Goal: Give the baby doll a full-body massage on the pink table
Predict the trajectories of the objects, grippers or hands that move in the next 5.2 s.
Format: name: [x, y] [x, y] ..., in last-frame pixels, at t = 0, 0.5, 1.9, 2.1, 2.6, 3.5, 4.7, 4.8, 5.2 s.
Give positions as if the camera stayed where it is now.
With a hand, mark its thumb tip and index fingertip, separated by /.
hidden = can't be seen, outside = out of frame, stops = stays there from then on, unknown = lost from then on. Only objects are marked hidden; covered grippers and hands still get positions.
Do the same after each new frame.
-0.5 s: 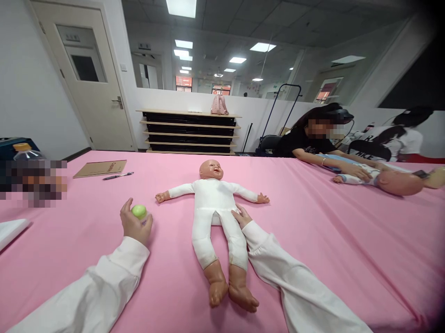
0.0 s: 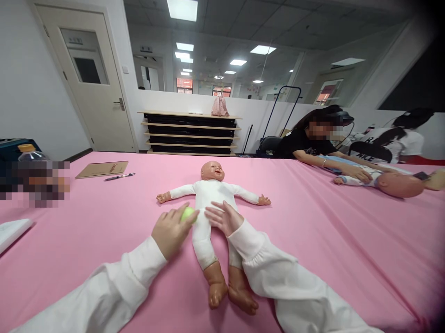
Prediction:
small clear bottle with green cap: [186, 218] [203, 221] [165, 209] stops
left hand: [187, 223]/[197, 211] [202, 224]/[215, 215] [209, 252]/[214, 226] [212, 261]/[219, 234] [212, 260]/[219, 239] [208, 246]/[213, 224] [210, 156]/[206, 156] [212, 158]/[207, 158] [213, 167]/[209, 161]
right hand: [224, 199]/[213, 201] [217, 201]/[198, 205] [206, 202]/[180, 214] [210, 198]/[185, 208] [210, 198]/[184, 208] [219, 190]/[194, 201] [219, 159]/[213, 161] [216, 160]/[212, 161] [216, 166]/[214, 162]

